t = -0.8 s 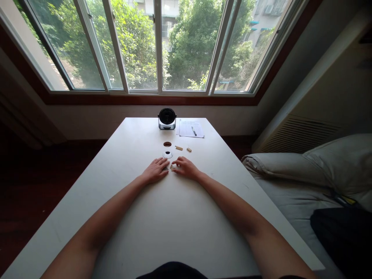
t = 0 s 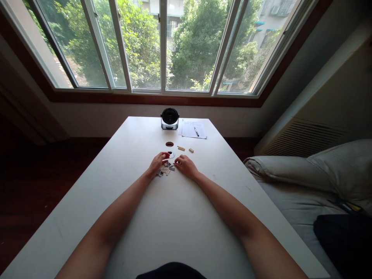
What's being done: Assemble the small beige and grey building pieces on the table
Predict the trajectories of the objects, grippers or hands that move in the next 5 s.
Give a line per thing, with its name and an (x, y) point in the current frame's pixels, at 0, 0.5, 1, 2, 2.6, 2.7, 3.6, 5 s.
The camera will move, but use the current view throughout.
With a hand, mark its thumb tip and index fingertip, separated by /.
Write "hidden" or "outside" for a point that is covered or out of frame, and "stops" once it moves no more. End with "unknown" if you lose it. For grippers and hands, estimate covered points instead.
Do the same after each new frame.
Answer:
left hand: (166, 155)/(169, 155) (168, 162)/(171, 161) (169, 162)/(172, 162) (173, 164)/(175, 163) (173, 164)/(173, 167) (172, 164)/(173, 167) (174, 163)/(174, 161) (172, 162)/(173, 163)

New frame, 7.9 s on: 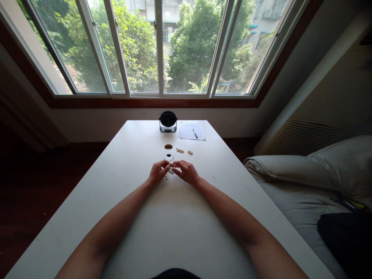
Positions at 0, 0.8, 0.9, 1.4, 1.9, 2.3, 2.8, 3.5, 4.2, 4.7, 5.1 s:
short beige building piece: (171, 164) (173, 164) (172, 164) (172, 164) (188, 157) (188, 154) stops
right hand: (174, 169)/(173, 166) (175, 167)/(174, 166) (175, 168)/(173, 166) (175, 167)/(173, 166) (190, 158)/(190, 156) (189, 155)/(190, 152) (190, 153)/(189, 150) (177, 167)/(176, 167) (175, 168)/(174, 168) (174, 165)/(175, 165) (175, 164)/(174, 164)

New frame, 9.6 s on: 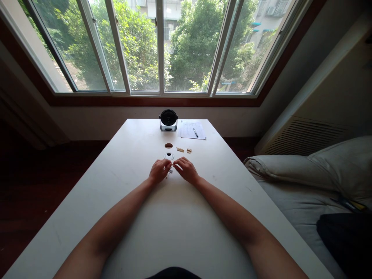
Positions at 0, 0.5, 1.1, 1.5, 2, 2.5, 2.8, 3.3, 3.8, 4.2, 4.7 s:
thin beige building piece: (173, 164) (173, 163) (187, 151) stops
left hand: (171, 165)/(171, 166) (172, 165)/(171, 167) (170, 164)/(171, 166) (170, 165)/(171, 166) (169, 164)/(171, 167) (166, 162)/(168, 163) (162, 160)/(164, 161) (160, 161)/(165, 160) (165, 166)/(172, 161) (164, 167)/(172, 162) (161, 163)/(166, 163)
right hand: (175, 166)/(173, 166) (175, 166)/(173, 166) (189, 152)/(188, 152) (191, 151)/(190, 151) (191, 152)/(190, 152) (191, 152)/(189, 152) (182, 159)/(181, 160) (173, 168)/(170, 167) (176, 165)/(175, 165) stops

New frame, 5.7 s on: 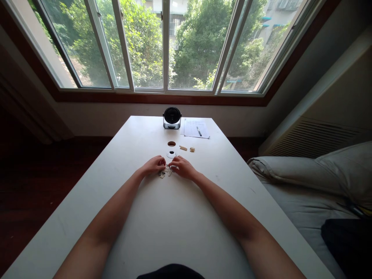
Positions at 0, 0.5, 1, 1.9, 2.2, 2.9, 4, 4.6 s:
left hand: (165, 168)/(165, 166) (164, 165)/(167, 164) (166, 167)/(167, 164) (160, 159)/(161, 161) (160, 159)/(161, 161) (161, 159)/(162, 161) (168, 165)/(170, 164) (169, 165)/(170, 165)
right hand: (172, 168)/(169, 167) (173, 166)/(171, 166) (182, 162)/(178, 164) (167, 175)/(163, 174) (169, 175)/(165, 173) (176, 166)/(174, 165) (180, 164)/(178, 163) (177, 166)/(175, 165)

